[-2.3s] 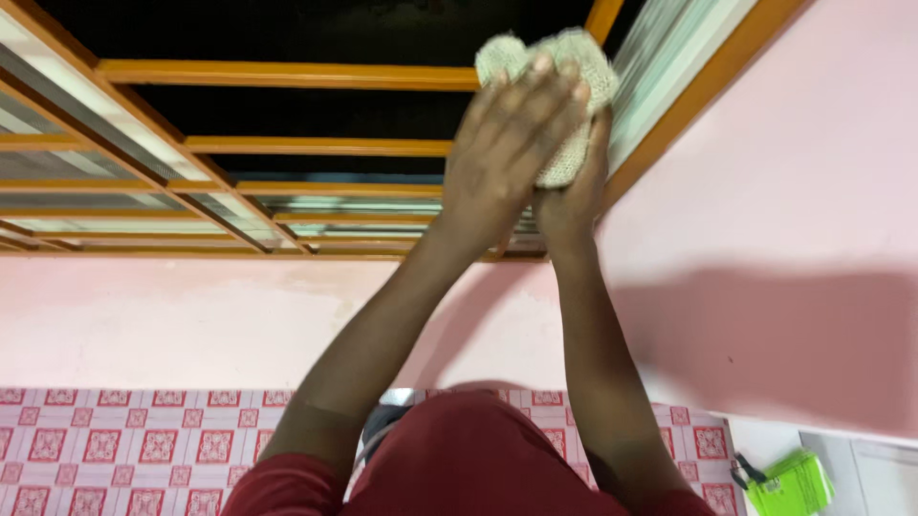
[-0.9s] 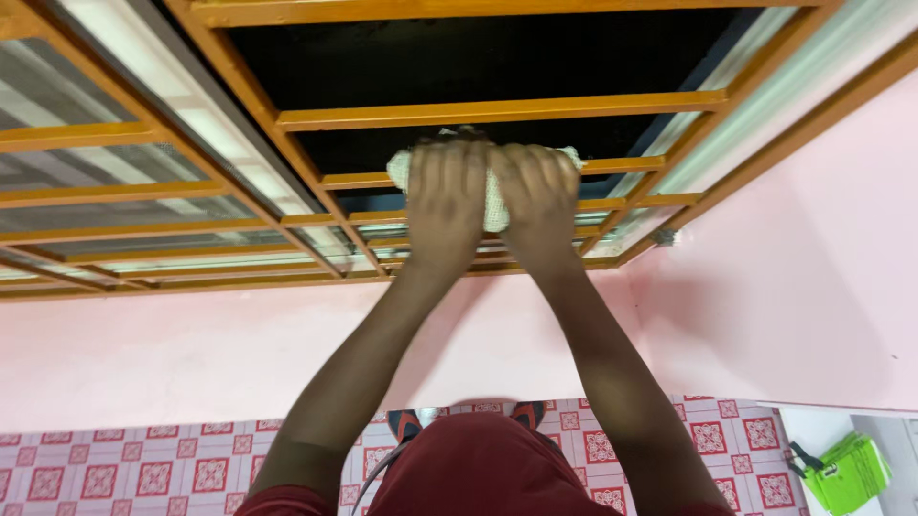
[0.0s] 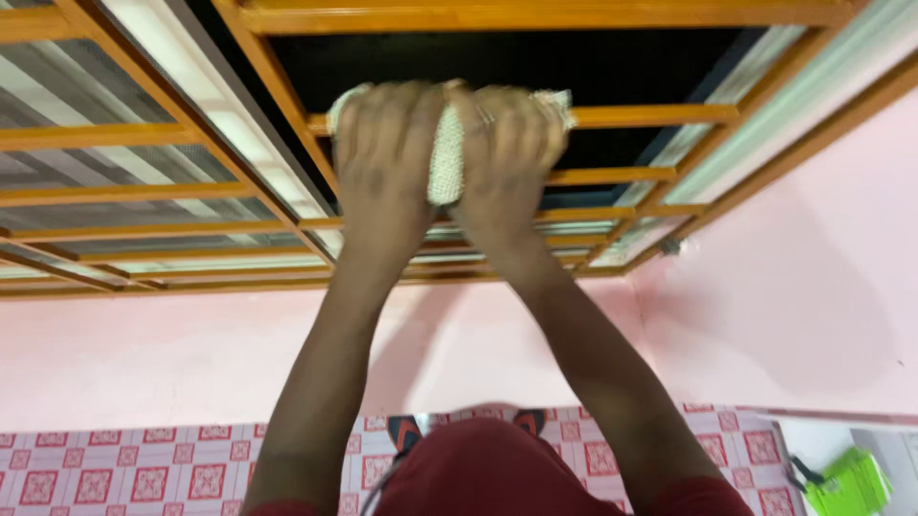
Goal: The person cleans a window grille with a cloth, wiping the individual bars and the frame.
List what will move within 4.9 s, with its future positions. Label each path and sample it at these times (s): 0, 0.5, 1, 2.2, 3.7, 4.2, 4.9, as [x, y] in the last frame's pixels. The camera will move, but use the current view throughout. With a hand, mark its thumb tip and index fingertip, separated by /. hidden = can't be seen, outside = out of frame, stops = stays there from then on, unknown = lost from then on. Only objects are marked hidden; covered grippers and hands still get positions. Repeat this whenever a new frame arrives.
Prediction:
pale woven cleaning cloth: [449, 136] [632, 129] [513, 194] [445, 185] [471, 260] [570, 250] [512, 275]
left hand: [430, 150]/[437, 91] [614, 138]/[622, 78] [492, 197]/[513, 150] [423, 204]/[436, 154] [453, 293]/[459, 241] [552, 261]/[564, 218] [502, 286]/[496, 241]
right hand: [449, 136]/[459, 82] [613, 123]/[651, 78] [512, 198]/[529, 156] [440, 187]/[453, 146] [489, 276]/[464, 242] [570, 255]/[577, 220] [527, 287]/[506, 253]

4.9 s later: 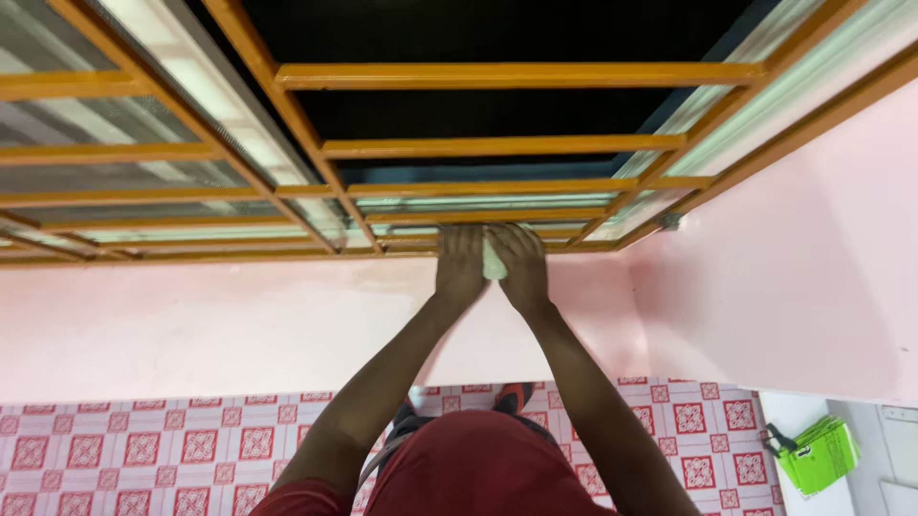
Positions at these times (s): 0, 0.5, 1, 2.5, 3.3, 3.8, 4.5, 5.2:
pale woven cleaning cloth: [492, 254] [475, 244] [367, 272] [388, 260] [538, 233] [589, 232] [587, 228] [572, 239]
left hand: [484, 265]/[477, 220] [466, 255]/[467, 216] [370, 275]/[350, 248] [386, 261]/[379, 244] [522, 250]/[524, 205] [567, 243]/[589, 211] [590, 260]/[614, 244] [573, 271]/[599, 251]
right hand: [506, 265]/[486, 232] [484, 256]/[486, 219] [388, 278]/[351, 248] [393, 273]/[363, 258] [541, 251]/[540, 208] [587, 250]/[594, 211] [581, 244]/[607, 222] [587, 261]/[604, 226]

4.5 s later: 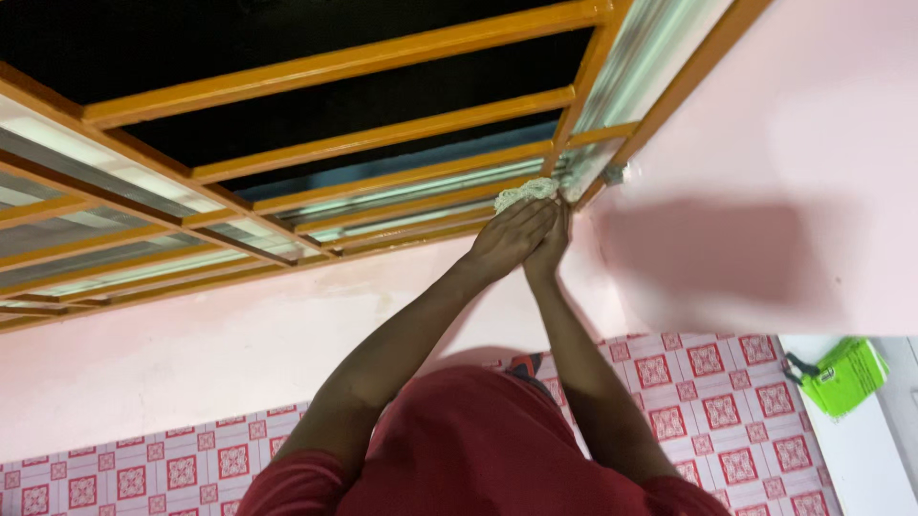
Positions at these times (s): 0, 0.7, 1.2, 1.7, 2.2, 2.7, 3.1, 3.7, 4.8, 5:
pale woven cleaning cloth: [526, 198] [517, 211] [460, 199] [336, 236] [392, 268] [422, 279] [409, 282] [416, 272] [316, 148] [306, 156]
left hand: [533, 230]/[554, 210] [521, 245]/[544, 219] [434, 238]/[459, 209] [321, 274]/[323, 238] [365, 255]/[367, 244] [389, 287]/[406, 254] [393, 295]/[379, 236] [402, 287]/[384, 227] [313, 191]/[296, 119] [300, 172]/[286, 107]
right hand: [526, 216]/[548, 188] [540, 231]/[548, 192] [463, 215]/[470, 170] [361, 263]/[332, 211] [413, 253]/[407, 232] [457, 204]/[426, 213] [453, 287]/[483, 226] [437, 304]/[446, 235] [332, 166]/[326, 121] [330, 178]/[304, 145]

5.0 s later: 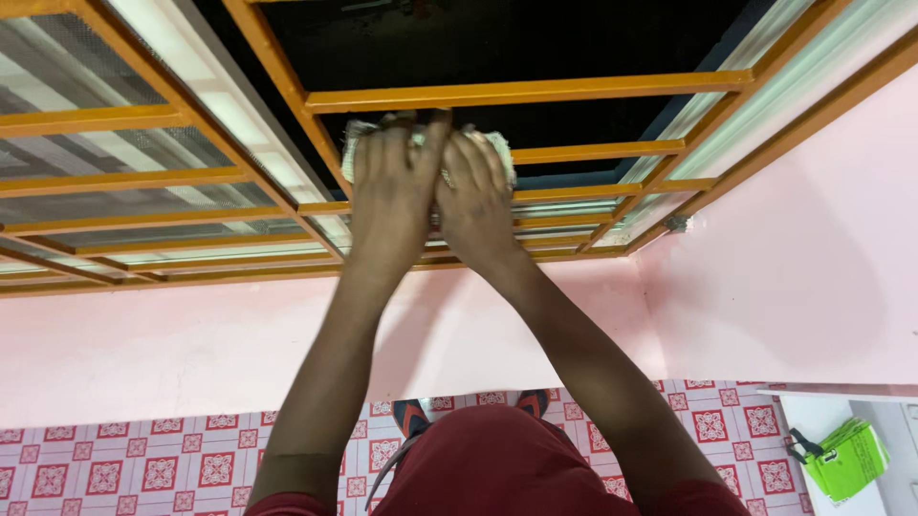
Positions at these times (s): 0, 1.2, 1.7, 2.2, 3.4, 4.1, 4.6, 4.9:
pale woven cleaning cloth: [430, 158] [485, 200] [594, 192] [438, 214] [474, 259] [493, 249] [457, 257] [439, 254]
left hand: [422, 172]/[441, 109] [460, 227]/[483, 188] [578, 204]/[593, 162] [426, 251]/[439, 211] [460, 276]/[474, 244] [483, 264]/[490, 229] [449, 260]/[449, 234] [429, 268]/[435, 241]
right hand: [439, 182]/[426, 146] [507, 223]/[490, 188] [577, 199]/[603, 158] [464, 251]/[447, 211] [495, 270]/[476, 239] [507, 258]/[501, 225] [466, 259]/[459, 229] [441, 270]/[443, 237]

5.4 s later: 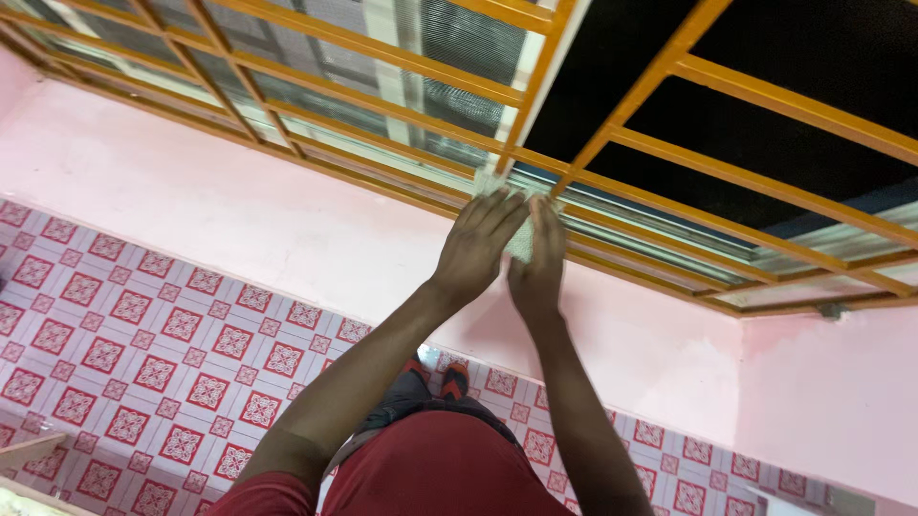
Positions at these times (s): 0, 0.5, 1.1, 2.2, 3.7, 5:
pale woven cleaning cloth: [516, 218] [507, 156] [358, 136] [456, 142] [434, 133] [396, 138]
white-framed sliding mesh window screen: [380, 79] [380, 79] [380, 79] [380, 79] outside [332, 5]
left hand: [494, 243]/[522, 206] [482, 195]/[507, 145] [331, 160]/[354, 109] [429, 164]/[457, 114] [410, 150]/[436, 111] [384, 148]/[393, 109]
right hand: [521, 256]/[535, 205] [493, 200]/[516, 146] [354, 157]/[370, 105] [452, 185]/[466, 123] [439, 116]/[474, 99] [394, 170]/[395, 111]

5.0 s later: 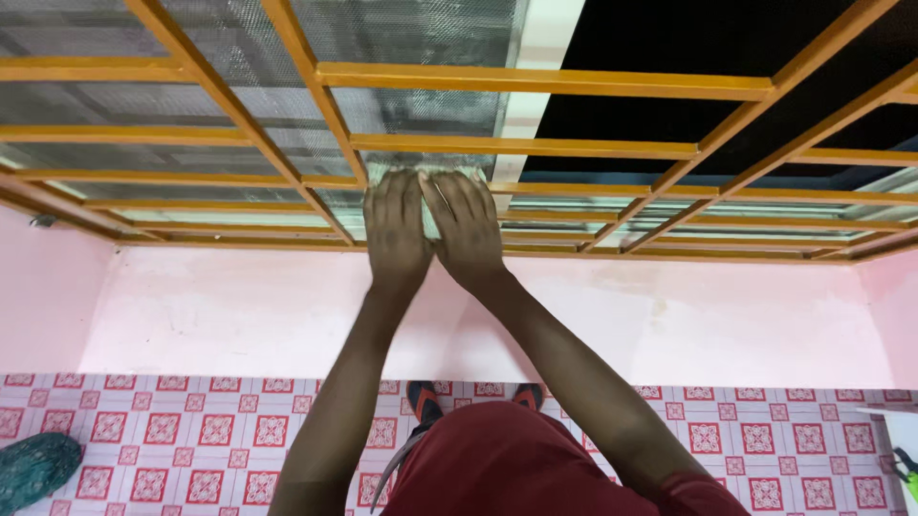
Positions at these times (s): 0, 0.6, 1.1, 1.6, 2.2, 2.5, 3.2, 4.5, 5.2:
pale woven cleaning cloth: [427, 201] [587, 195] [431, 225] [517, 220] [488, 218] [551, 225] [484, 219] [536, 241] [468, 191]
left hand: [416, 212]/[418, 175] [568, 224]/[584, 186] [419, 245]/[420, 205] [510, 226]/[504, 191] [483, 229]/[475, 188] [538, 241]/[544, 195] [478, 237]/[472, 199] [518, 255]/[530, 215] [449, 220]/[455, 167]
right hand: [431, 229]/[425, 178] [585, 240]/[600, 197] [447, 240]/[429, 200] [526, 240]/[523, 201] [506, 238]/[492, 202] [555, 244]/[559, 203] [502, 237]/[483, 200] [531, 262]/[551, 225] [500, 225]/[469, 180]

